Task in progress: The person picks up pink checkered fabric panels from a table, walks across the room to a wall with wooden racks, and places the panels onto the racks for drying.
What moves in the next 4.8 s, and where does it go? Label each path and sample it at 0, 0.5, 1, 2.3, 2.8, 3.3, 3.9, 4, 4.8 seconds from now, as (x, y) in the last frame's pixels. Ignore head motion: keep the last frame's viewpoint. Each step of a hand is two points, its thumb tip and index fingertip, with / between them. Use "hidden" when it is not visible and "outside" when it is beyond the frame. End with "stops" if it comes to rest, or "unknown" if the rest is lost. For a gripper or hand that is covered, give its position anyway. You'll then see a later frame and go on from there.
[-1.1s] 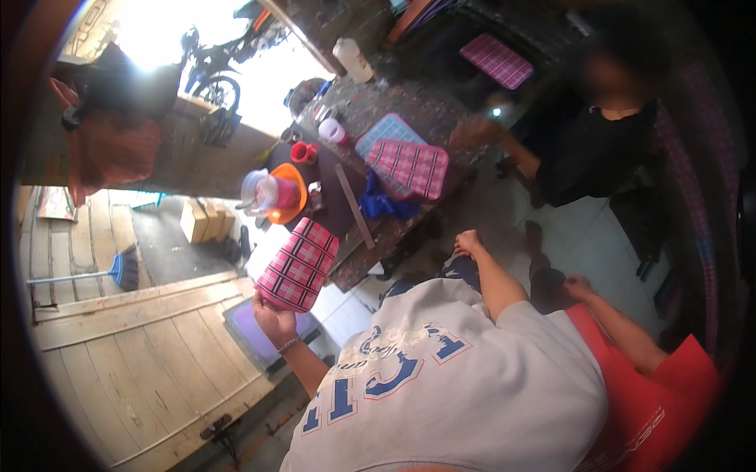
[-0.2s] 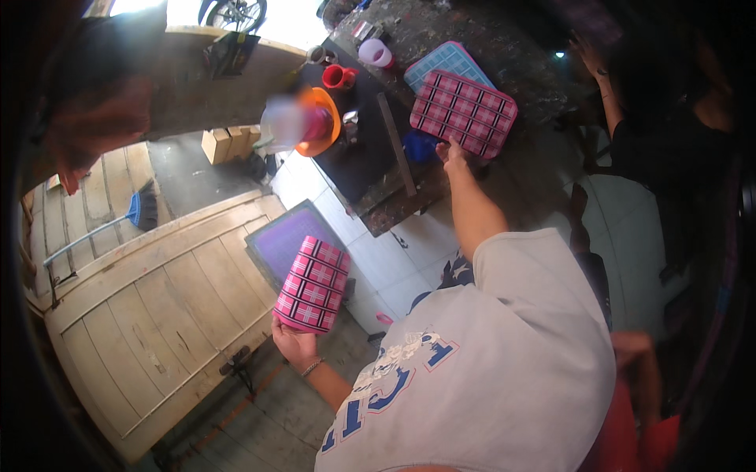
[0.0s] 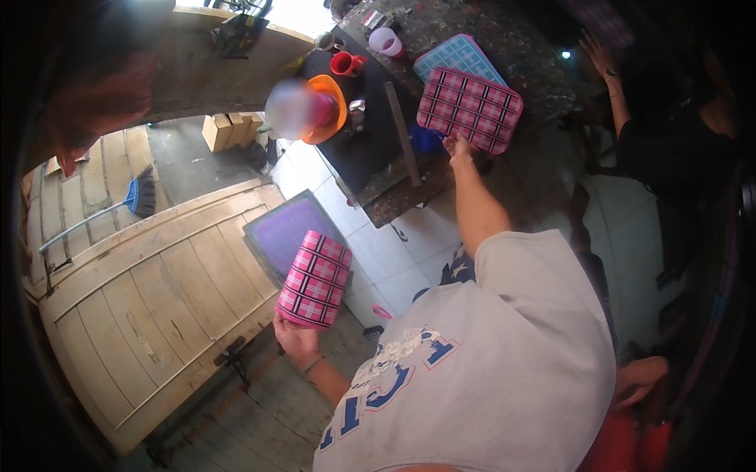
pink checkered fabric panel: (314, 280) (317, 260) (352, 260) (547, 415) (608, 405) (660, 395) (698, 378) stops
pink checkered fabric panel: (469, 110) (496, 137) (476, 312) (500, 452) (512, 424) (606, 425) (674, 425) hidden hidden
left hand: (277, 309)/(283, 295) (280, 288)/(288, 276) (317, 285)/(325, 276) (559, 415)/(559, 416) (617, 407)/(616, 409) (667, 402)/(666, 403) (702, 385)/(702, 384) (706, 385)/(706, 383) (701, 395)/(703, 389)
right hand: (458, 131)/(453, 134) (498, 141)/(495, 141) (480, 322)/(484, 320) (495, 452)/(496, 451) (514, 423)/(513, 422) (600, 429)/(601, 427) (669, 434)/(671, 432) unknown

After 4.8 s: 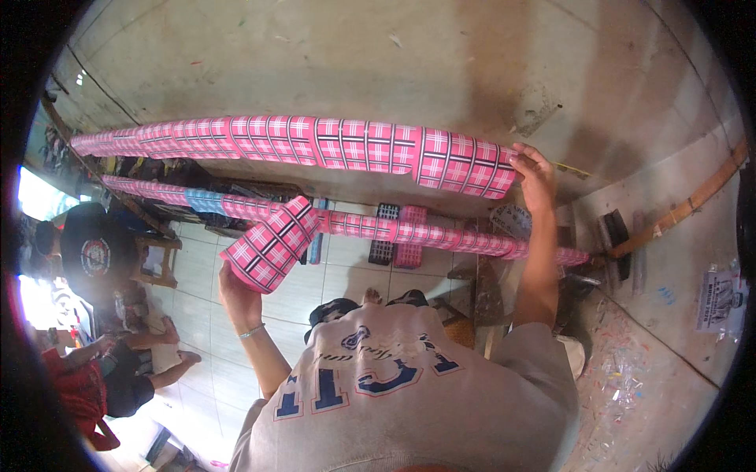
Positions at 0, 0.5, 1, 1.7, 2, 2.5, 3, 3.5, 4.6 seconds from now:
pink checkered fabric panel: (272, 244) (294, 239) (370, 243) (441, 258) (543, 226) (542, 178) stops
left hand: (225, 263)/(238, 248) (247, 251)/(261, 238) (313, 228)/(327, 224) (369, 229)/(382, 233) (356, 234)/(372, 238) (323, 252)/(339, 253) (324, 251)/(342, 252) (318, 259)/(331, 258) (281, 364)/(284, 364)
right hand: (514, 159)/(515, 147) (521, 160)/(522, 148) (438, 227)/(433, 214) (486, 261)/(487, 256) (592, 242)/(588, 236) (583, 179)/(579, 173) (580, 177)/(577, 169) (600, 198)/(603, 190) (316, 249)/(318, 246)

